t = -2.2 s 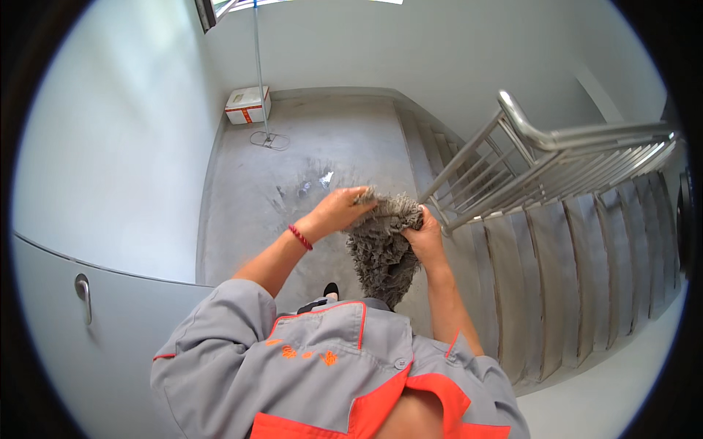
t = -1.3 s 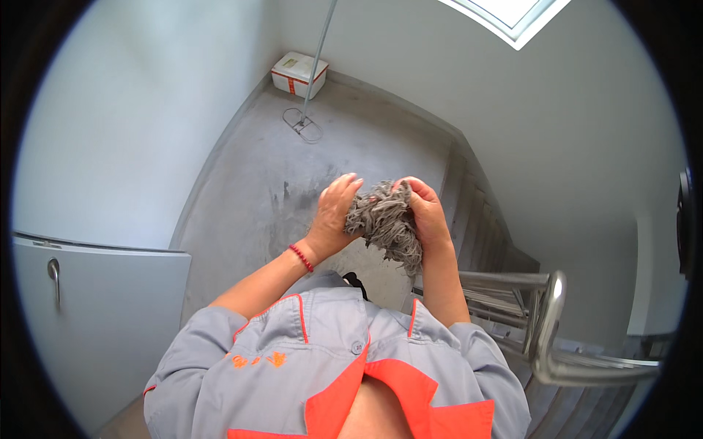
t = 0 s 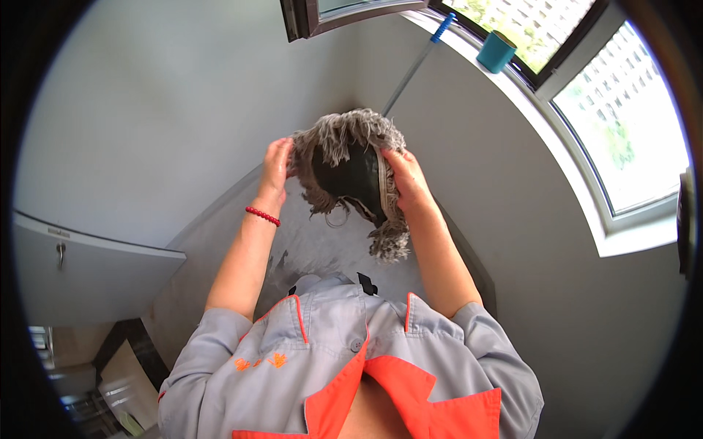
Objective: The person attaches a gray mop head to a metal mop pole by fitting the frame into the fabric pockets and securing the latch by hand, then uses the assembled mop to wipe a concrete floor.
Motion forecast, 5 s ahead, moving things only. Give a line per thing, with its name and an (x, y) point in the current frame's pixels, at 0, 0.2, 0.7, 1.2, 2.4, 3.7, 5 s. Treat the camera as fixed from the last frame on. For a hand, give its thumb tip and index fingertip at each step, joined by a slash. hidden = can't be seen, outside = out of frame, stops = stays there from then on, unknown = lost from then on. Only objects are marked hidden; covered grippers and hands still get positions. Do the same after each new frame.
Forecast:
gray fringed mop head with green backing: (351, 176) (337, 155) (329, 114) (340, 118) (302, 285) (259, 321) (216, 318)
metal mop pole with wire frame and blue grip: (398, 94) (398, 94) (398, 94) (398, 94) (393, 139) (254, 126) (278, 148)
left hand: (285, 142)/(289, 140) (271, 163)/(267, 153) (325, 141)/(317, 103) (322, 121)/(313, 116) (282, 299)/(276, 305) (226, 334)/(217, 335) (69, 264)/(69, 259)
right hand: (382, 147)/(371, 145) (374, 119)/(365, 118) (336, 86)/(327, 89) (346, 98)/(336, 95) (406, 136)/(407, 135) (322, 162)/(335, 159) (370, 175)/(374, 170)

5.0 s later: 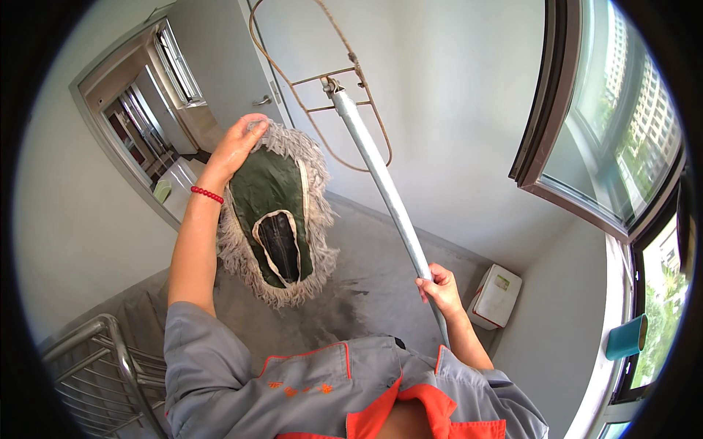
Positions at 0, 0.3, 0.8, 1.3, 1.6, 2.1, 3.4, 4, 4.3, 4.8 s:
gray fringed mop head with green backing: (275, 212) (285, 202) (325, 207) (314, 185) (315, 171) (346, 177) (367, 167) (369, 168) (368, 164) (364, 154)
metal mop pole with wire frame and blue grip: (395, 209) (391, 201) (399, 199) (366, 142) (365, 95) (415, 109) (452, 91) (452, 92) (450, 82) (444, 70)
left hand: (264, 122)/(266, 119) (274, 121)/(285, 122) (311, 137)/(317, 145) (299, 127)/(302, 135) (304, 115)/(304, 123) (334, 124)/(333, 128) (349, 116)/(346, 119) (349, 116)/(347, 122) (352, 115)/(349, 119) (351, 108)/(347, 112)
right hand: (416, 280)/(423, 281) (421, 283)/(425, 286) (421, 269)/(419, 274) (383, 212)/(380, 218) (405, 146)/(395, 145) (409, 102)/(411, 107) (463, 113)/(460, 111) (442, 96)/(443, 104) (428, 82)/(435, 92) (437, 78)/(427, 83)

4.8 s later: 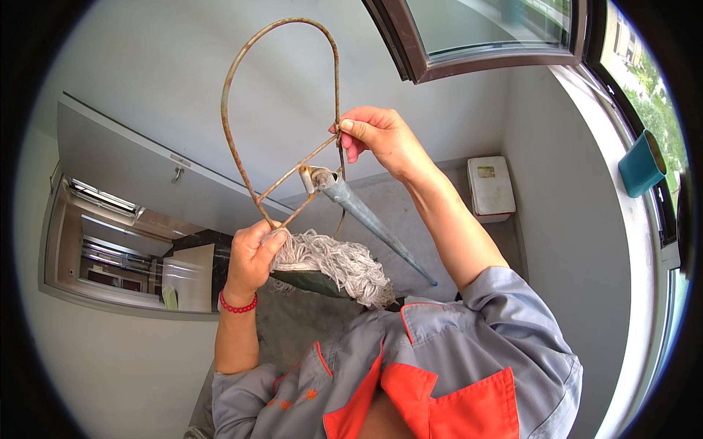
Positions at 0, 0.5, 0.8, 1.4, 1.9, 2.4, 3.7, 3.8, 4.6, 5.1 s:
gray fringed mop head with green backing: (327, 268) (377, 282) (379, 283) (384, 287) (401, 291) (424, 262) (418, 261) (418, 261) (417, 264) (451, 259)
metal mop pole with wire frame and blue grip: (355, 207) (406, 227) (408, 228) (414, 230) (432, 234) (452, 209) (441, 206) (445, 206) (450, 208) (482, 203)
left hand: (282, 233)/(282, 232) (335, 252)/(332, 250) (338, 253)/(336, 250) (345, 256)/(341, 254) (363, 262)/(358, 259) (389, 228)/(384, 229) unknown
right hand: (342, 122)/(335, 133) (400, 147)/(387, 153) (397, 152)/(392, 158) (404, 148)/(401, 156) (427, 165)/(425, 172) (444, 142)/(440, 146) (440, 153)/(437, 151) (446, 155)/(443, 148) (450, 136)/(444, 137) (478, 124)/(476, 131)

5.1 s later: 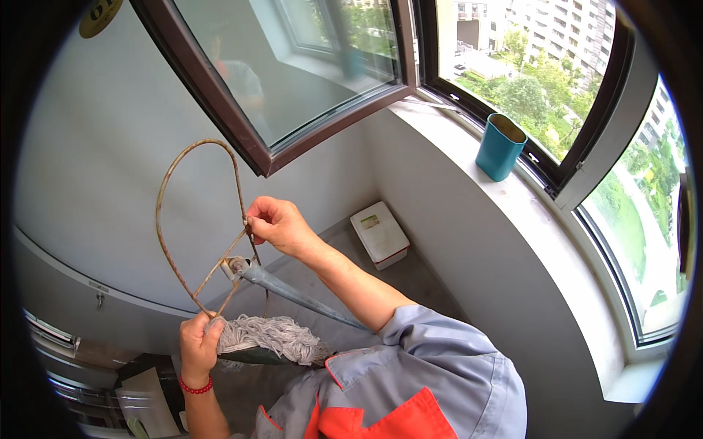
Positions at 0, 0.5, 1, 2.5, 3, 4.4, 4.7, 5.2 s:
gray fringed mop head with green backing: (267, 340) (275, 342) (279, 335) (79, 316) (72, 320) (83, 337) (82, 324) (70, 307)
metal mop pole with wire frame and blue grip: (275, 285) (284, 289) (289, 279) (213, 340) (210, 337) (181, 347) (178, 347) (181, 328)
right hand: (248, 219)/(250, 226) (311, 212)/(315, 207) (259, 226)/(251, 245) (173, 293)/(183, 310) (159, 300)/(166, 305) (140, 310)/(143, 312) (135, 311)/(140, 314) (141, 294)/(148, 302)

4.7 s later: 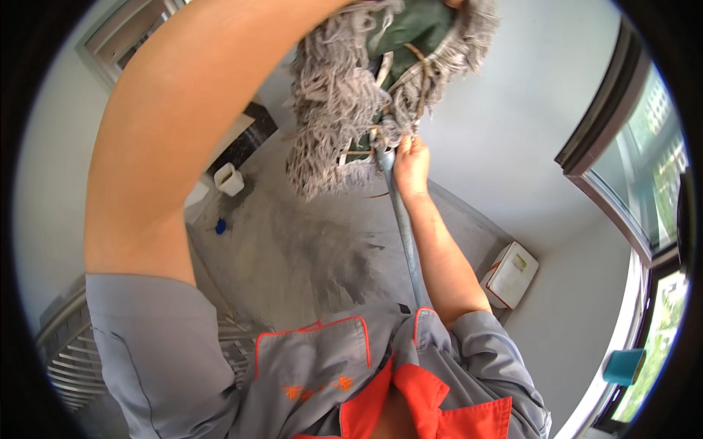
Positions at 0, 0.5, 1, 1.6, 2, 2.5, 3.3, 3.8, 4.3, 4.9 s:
gray fringed mop head with green backing: (373, 82) (381, 48) (402, 2) (409, 9) outside outside (427, 0) (413, 5) outside (421, 32)
metal mop pole with wire frame and blue grip: (400, 214) (427, 210) (432, 218) (460, 194) (464, 165) (474, 145) (471, 172) (460, 158) (489, 151) (482, 179)
right hand: (402, 136)/(399, 142) (431, 137)/(422, 148) (421, 150)/(419, 161) (433, 109)/(442, 111) (446, 91)/(463, 92) (430, 10)/(432, 18) (453, 37)/(454, 29) (437, 54)/(446, 55) (483, 25)/(486, 30) (465, 34)/(474, 41)

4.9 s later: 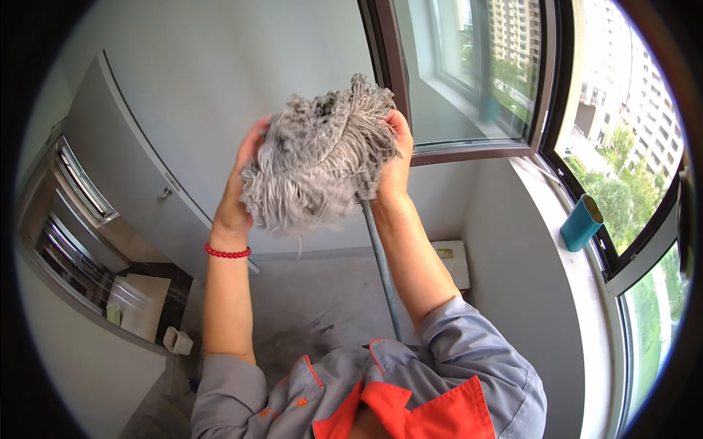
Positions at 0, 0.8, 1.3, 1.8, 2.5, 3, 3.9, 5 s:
gray fringed mop head with green backing: (321, 156) (280, 145) (280, 133) (291, 130) (289, 136) (299, 136) (310, 137) (318, 128)
metal mop pole with wire frame and blue grip: (379, 255) (345, 254) (342, 252) (333, 248) (343, 247) (345, 248) (353, 249) (367, 261)
left hand: (254, 166)/(268, 122) (271, 145)/(267, 121) (269, 142)/(265, 121) (271, 148)/(269, 128) (257, 148)/(257, 128) (250, 107)/(268, 98) (243, 111)/(259, 94) (269, 131)/(280, 101)
right hand: (371, 119)/(378, 127) (333, 127)/(340, 131) (332, 125)/(336, 115) (351, 154)/(355, 150) (336, 133)/(345, 136) (345, 135)/(356, 133) (378, 207)/(387, 194) (354, 257)/(359, 248)

